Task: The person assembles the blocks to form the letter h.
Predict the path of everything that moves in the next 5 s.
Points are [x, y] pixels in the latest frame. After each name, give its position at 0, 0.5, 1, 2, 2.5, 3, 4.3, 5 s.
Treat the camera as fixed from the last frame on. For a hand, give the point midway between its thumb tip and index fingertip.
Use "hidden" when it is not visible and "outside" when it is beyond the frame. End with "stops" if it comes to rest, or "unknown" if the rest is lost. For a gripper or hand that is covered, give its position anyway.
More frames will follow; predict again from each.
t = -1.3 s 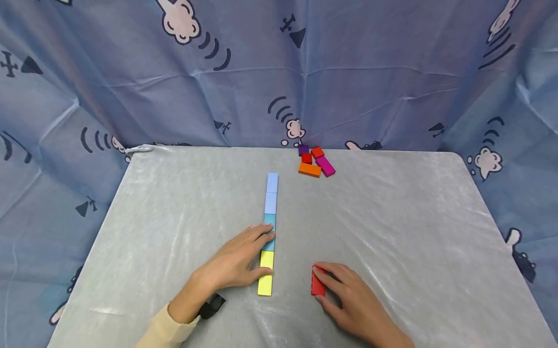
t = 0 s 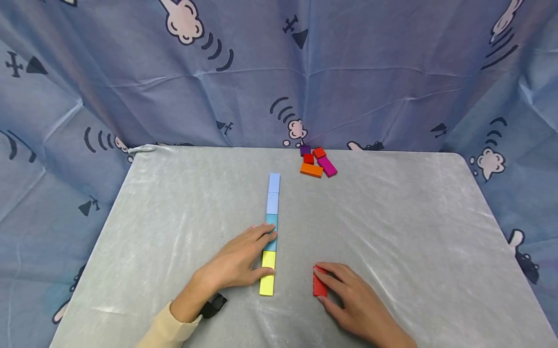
right hand: [323, 282] [326, 284] [329, 277] [327, 226] [321, 201] [320, 185] [318, 180] [314, 184]

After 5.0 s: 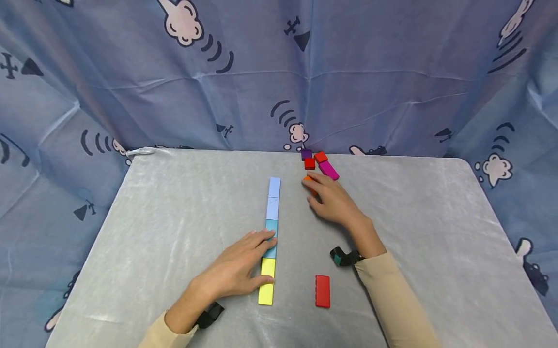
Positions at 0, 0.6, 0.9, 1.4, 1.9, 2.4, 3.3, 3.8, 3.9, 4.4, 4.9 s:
long orange block: [310, 185] [316, 189] [316, 191] [315, 192] [316, 202] [316, 225] [321, 245] [322, 254] [322, 256] [323, 262] [323, 261]
right hand: [315, 189] [321, 190] [323, 191] [321, 192] [323, 201] [322, 225] [328, 249] [328, 258] [328, 260] [328, 266] [326, 272]

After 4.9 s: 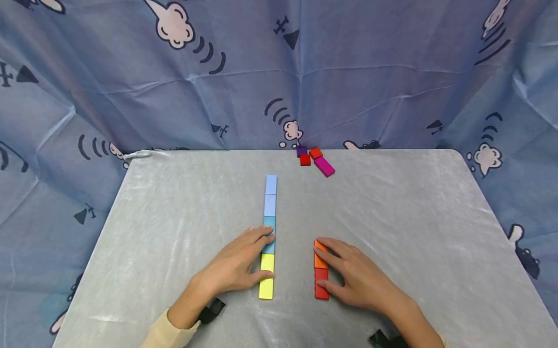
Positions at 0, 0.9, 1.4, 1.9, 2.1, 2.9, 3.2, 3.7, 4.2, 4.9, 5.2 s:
right hand: [324, 264] [324, 273] [324, 269] [324, 264] [324, 262] [323, 235] [326, 219] [322, 199] [316, 182] [310, 167] [311, 165]

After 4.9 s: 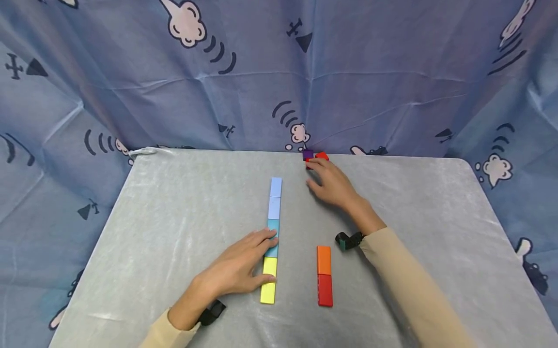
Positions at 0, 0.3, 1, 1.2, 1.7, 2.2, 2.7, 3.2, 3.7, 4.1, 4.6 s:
small red square block: [310, 164] [309, 165] [308, 173] [307, 173] [308, 178] [312, 193] [315, 211] [319, 224] [321, 230] [321, 235] [323, 239]
right hand: [316, 171] [317, 169] [316, 173] [314, 174] [315, 178] [319, 191] [322, 211] [326, 224] [328, 230] [329, 234] [330, 238]

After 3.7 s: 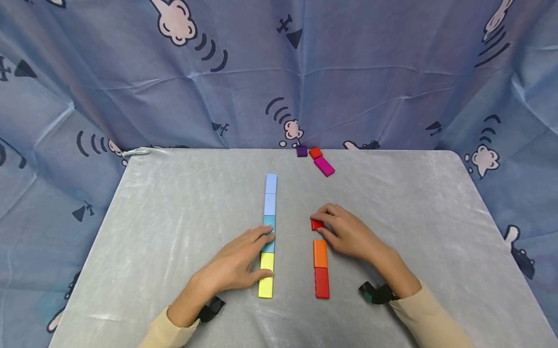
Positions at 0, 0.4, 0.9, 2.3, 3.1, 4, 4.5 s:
right hand: [324, 224] [325, 228] [326, 231] [326, 250] [327, 258] [325, 264] [325, 264]

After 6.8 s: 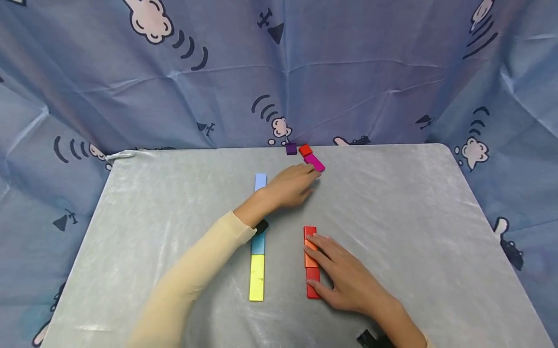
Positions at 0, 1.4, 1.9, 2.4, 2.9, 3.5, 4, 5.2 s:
long magenta block: [315, 162] [317, 172] [314, 177] [311, 182] [301, 190] [292, 201] [289, 210] [286, 215]
left hand: [326, 182] [323, 171] [320, 177] [316, 182] [310, 191] [303, 201] [300, 211] [295, 217]

